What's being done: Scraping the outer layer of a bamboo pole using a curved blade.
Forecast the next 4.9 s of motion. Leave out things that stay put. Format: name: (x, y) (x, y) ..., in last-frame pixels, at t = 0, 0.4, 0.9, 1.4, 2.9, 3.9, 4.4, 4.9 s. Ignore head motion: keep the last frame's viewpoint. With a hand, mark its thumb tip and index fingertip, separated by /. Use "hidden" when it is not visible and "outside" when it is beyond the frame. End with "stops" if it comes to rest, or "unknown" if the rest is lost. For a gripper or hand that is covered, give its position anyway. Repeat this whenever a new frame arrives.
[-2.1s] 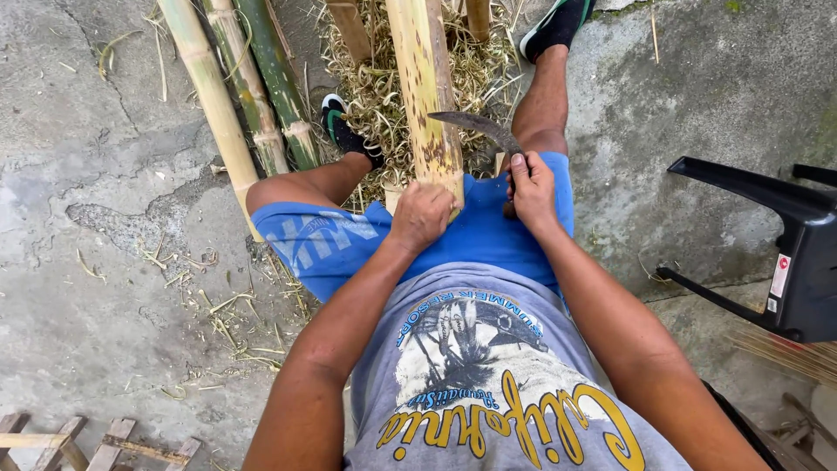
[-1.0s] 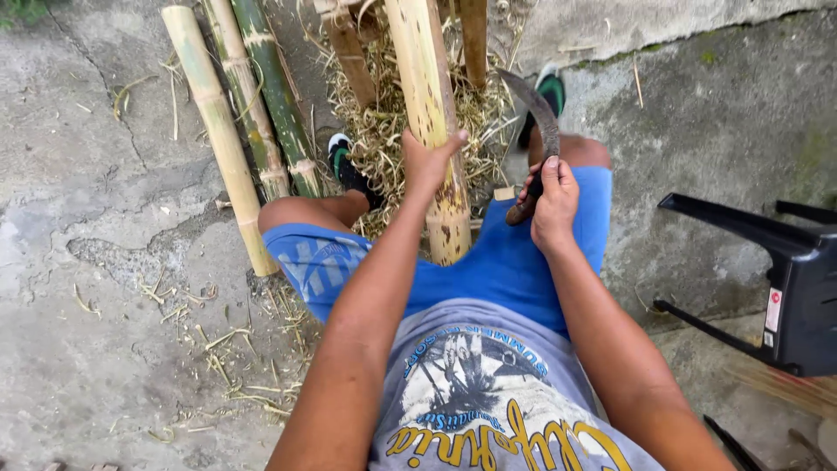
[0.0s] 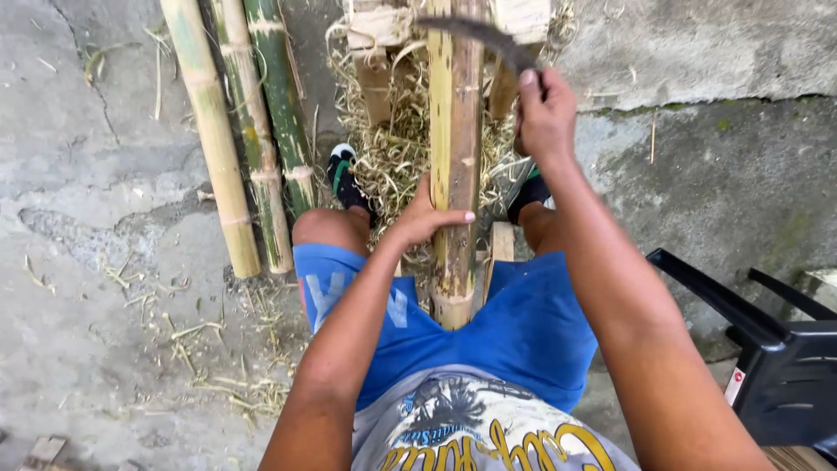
curved sickle blade: (506, 47) (467, 39) outside outside (484, 127) (473, 257) (480, 35) (481, 9)
left hand: (466, 215)/(453, 173) (426, 34)/(424, 27) unknown
right hand: (526, 73)/(521, 93) (487, 50)/(498, 71) outside outside (502, 138)/(522, 148) (493, 262)/(507, 267) (504, 43)/(519, 64) (501, 13)/(505, 23)

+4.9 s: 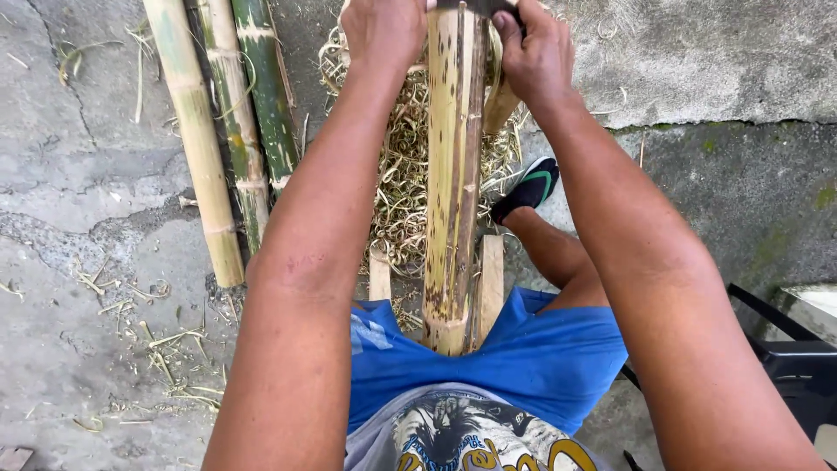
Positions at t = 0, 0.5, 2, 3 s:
curved sickle blade: (481, 5) (482, 106) (471, 191) outside
right hand: (501, 11)/(504, 21) (495, 114)/(513, 131) (491, 200)/(504, 205) (504, 11)/(515, 32)

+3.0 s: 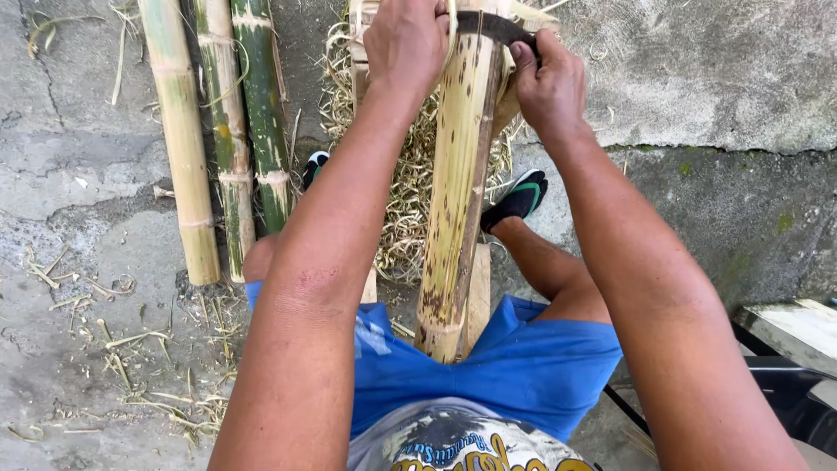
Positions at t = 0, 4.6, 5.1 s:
curved sickle blade: (494, 26) hidden (448, 192)

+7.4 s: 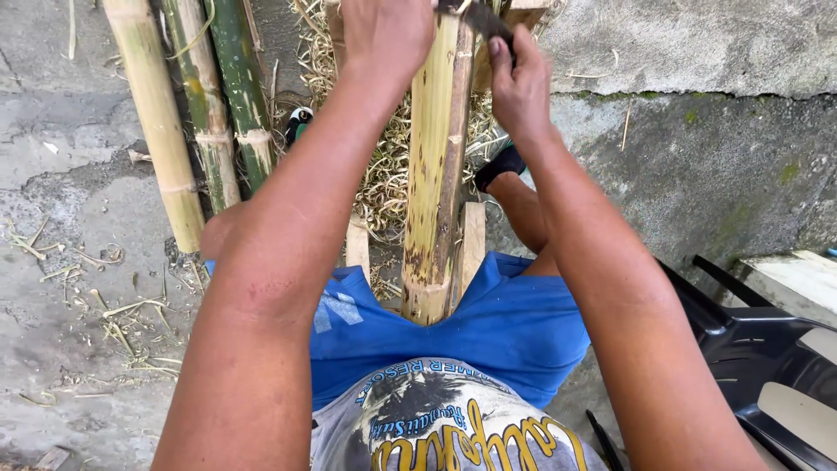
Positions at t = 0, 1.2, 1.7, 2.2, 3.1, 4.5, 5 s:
curved sickle blade: (479, 16) (426, 313) (457, 130) (444, 196) (428, 282) outside outside
right hand: (495, 39)/(496, 58) (452, 310)/(467, 309) (483, 142)/(496, 154) (495, 39)/(503, 47) (448, 289)/(464, 292) outside (495, 15)/(494, 38)

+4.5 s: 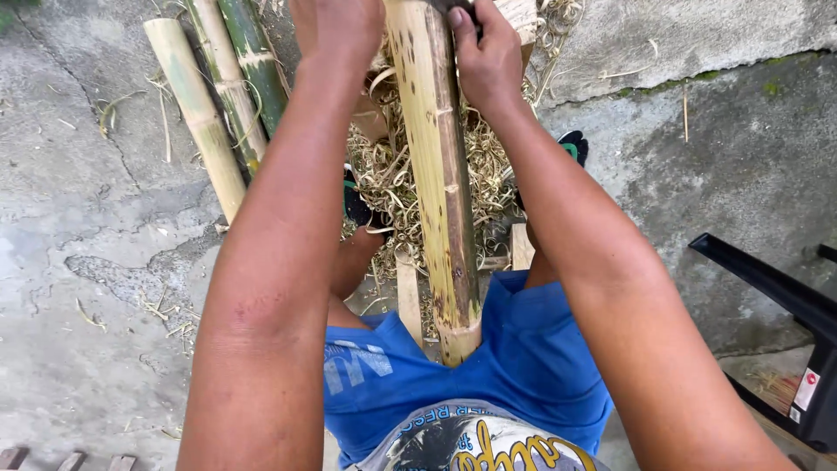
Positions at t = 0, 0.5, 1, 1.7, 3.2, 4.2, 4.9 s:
curved sickle blade: (445, 4) (442, 57) (459, 173) (461, 310) hidden (468, 276) (451, 203)
right hand: (457, 13)/(466, 29) (466, 72)/(473, 90) (476, 185)/(493, 193) (479, 311)/(491, 311) (480, 60)/(481, 61) (485, 280)/(499, 281) (478, 212)/(492, 215)

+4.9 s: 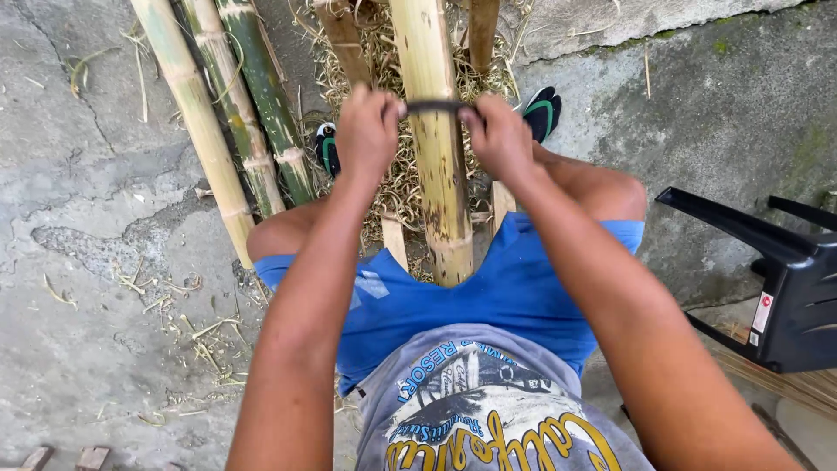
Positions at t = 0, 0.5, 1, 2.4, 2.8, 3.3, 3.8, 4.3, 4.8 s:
curved sickle blade: (439, 106) (431, 27) (448, 183) outside outside outside (432, 26) (440, 51) (433, 21)
partly scraped speckled bamboo pole: (434, 124) (434, 124) (434, 124) (431, 118) (437, 101) stops
left hand: (398, 103)/(395, 111) (377, 26)/(375, 37) (406, 188)/(406, 192) (447, 165)/(418, 128) outside outside (392, 26)/(385, 34) (395, 58)/(391, 66) (396, 23)/(389, 31)
right hand: (465, 112)/(479, 117) (462, 32)/(472, 38) (466, 185)/(485, 188) outside outside outside (454, 29)/(479, 40) (457, 62)/(480, 69) (457, 34)/(478, 52)

